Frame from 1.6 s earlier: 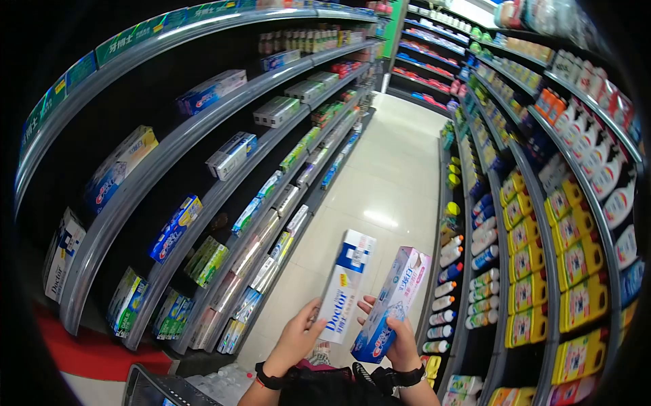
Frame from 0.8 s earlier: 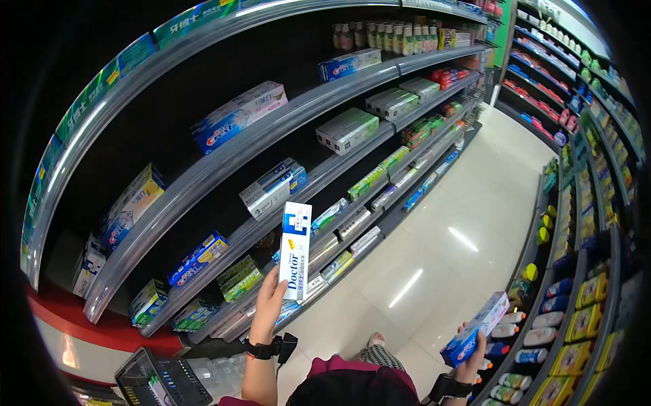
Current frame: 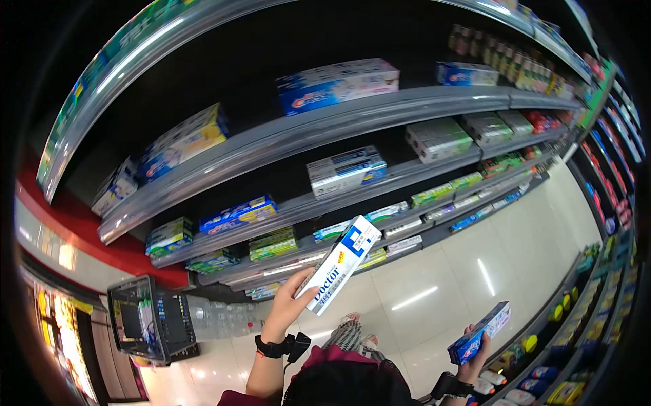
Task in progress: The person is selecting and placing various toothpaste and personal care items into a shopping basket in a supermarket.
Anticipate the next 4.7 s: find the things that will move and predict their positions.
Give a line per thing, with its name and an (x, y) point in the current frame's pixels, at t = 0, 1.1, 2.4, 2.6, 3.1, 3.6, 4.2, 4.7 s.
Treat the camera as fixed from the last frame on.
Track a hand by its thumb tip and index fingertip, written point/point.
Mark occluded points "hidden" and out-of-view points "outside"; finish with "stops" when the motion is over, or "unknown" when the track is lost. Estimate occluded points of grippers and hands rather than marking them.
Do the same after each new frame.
white Doctor toothpaste box: (339, 264) (97, 226) (118, 192) stops
blue and pink Crest toothpaste box: (480, 333) (277, 277) (274, 251) (279, 252) (357, 287) (418, 300) (425, 184) (349, 97)
left hand: (316, 287)/(312, 268) (74, 248)/(77, 235) (153, 243)/(150, 234) (219, 265)/(224, 240) (298, 280)/(306, 253) (396, 295)/(382, 267) (377, 184)/(367, 153) (304, 117)/(282, 94)
right hand: (486, 331)/(478, 324) (249, 285)/(260, 273) (251, 249)/(255, 243) (253, 248)/(264, 238) (383, 302)/(406, 284) (447, 319)/(462, 303) (460, 190)/(478, 170) (392, 88)/(404, 62)

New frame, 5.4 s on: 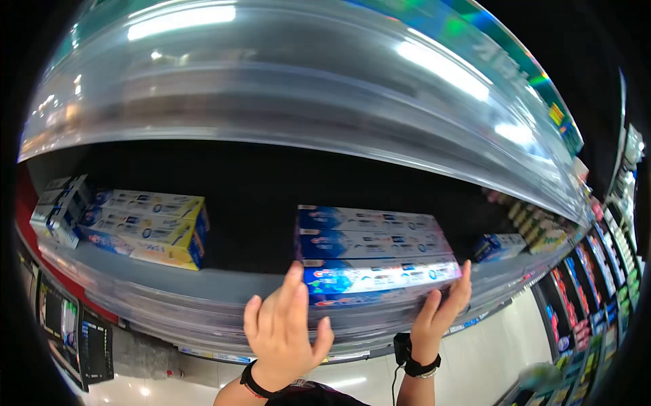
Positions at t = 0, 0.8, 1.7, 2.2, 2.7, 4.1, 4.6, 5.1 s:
left hand: (319, 321)/(296, 280) outside/(264, 403) outside unknown
right hand: (434, 289)/(464, 265) (454, 369)/(486, 342) outside unknown

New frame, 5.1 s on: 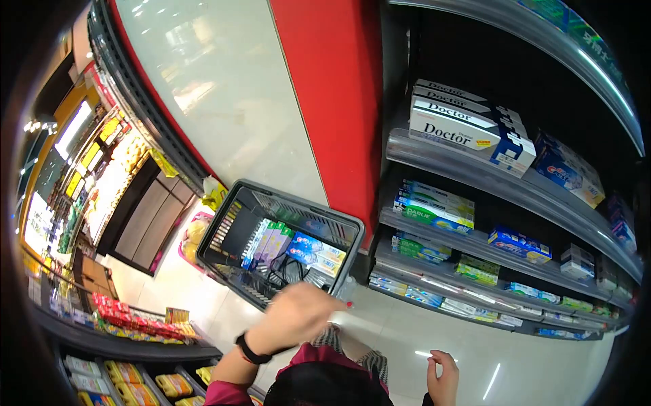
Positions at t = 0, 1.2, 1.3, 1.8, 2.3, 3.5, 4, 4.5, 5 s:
pair of blue and yellow Crest toothpaste boxes: (315, 254) (317, 237) (315, 235) (287, 241) (471, 370) hidden hidden hidden (593, 241)
left hand: (328, 310)/(338, 305) (315, 248)/(337, 230) (311, 244)/(334, 226) (270, 253)/(297, 217) (489, 353)/(500, 354) unknown
right hand: (434, 362)/(435, 353) (304, 326)/(313, 323) (306, 328)/(315, 325) (331, 351)/(339, 345) outside unknown

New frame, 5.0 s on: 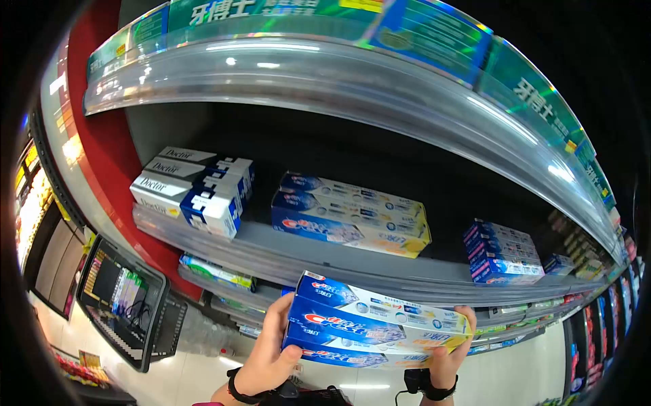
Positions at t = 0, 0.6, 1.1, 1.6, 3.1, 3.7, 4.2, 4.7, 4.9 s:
pair of blue and yellow Crest toothpaste boxes: (376, 325) (364, 227) (358, 223) (358, 217) (359, 221) (359, 218) (358, 226) (364, 234) (363, 235)
left hand: (301, 351)/(290, 292) (272, 210)/(261, 183) (277, 205)/(269, 179) (280, 207)/(274, 181) (279, 214)/(261, 164) (306, 207)/(277, 141) (289, 214)/(266, 144) (269, 226)/(245, 157) (270, 226)/(243, 158)
right hand: (442, 351)/(459, 305) (417, 257)/(469, 205) (400, 234)/(462, 194) (410, 220)/(460, 186) (423, 218)/(443, 187) (440, 204)/(428, 185) (433, 213)/(424, 194) (424, 219)/(417, 199) (416, 219)/(413, 200)

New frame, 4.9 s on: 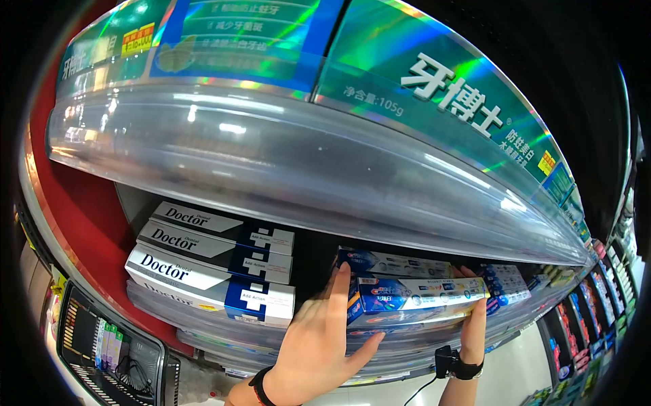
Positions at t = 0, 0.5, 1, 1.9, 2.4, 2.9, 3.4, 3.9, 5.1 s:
pair of blue and yellow Crest toothpaste boxes: (417, 303) (413, 295) (427, 289) stops
purple and green Darlie box: hidden hidden hidden (125, 355) (125, 355) (125, 355) (125, 355) (125, 355) (116, 343)
left hand: (375, 333)/(340, 264) (383, 308)/(362, 267) outside unknown
right hand: (485, 295)/(465, 271) (466, 298)/(471, 271) (489, 399)/(508, 382) outside outside outside outside (51, 303)/(56, 301) (78, 317)/(94, 309)

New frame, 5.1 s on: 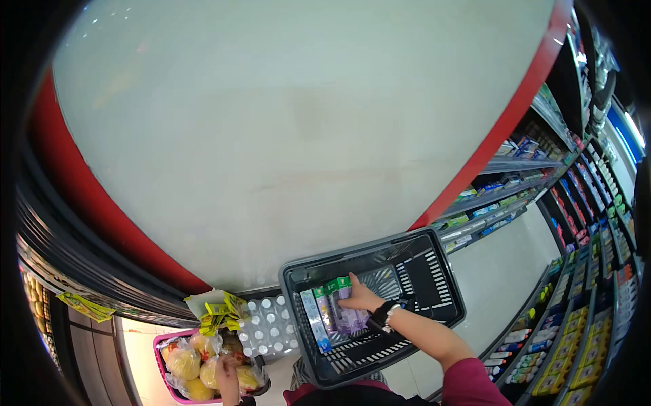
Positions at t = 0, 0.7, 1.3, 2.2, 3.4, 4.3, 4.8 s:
purple and green Darlie box: (349, 303) (501, 336) (533, 319) (548, 262) hidden (562, 206) (569, 193)
purple and green Darlie box: (338, 306) (507, 315) (537, 315) (551, 259) hidden (565, 218) (571, 205)
left hand: (231, 364)/(230, 357) (533, 355)/(532, 326) (570, 324)/(564, 311) (578, 254)/(570, 246) unknown
right hand: (339, 304)/(352, 271) (563, 342)/(569, 312) unknown

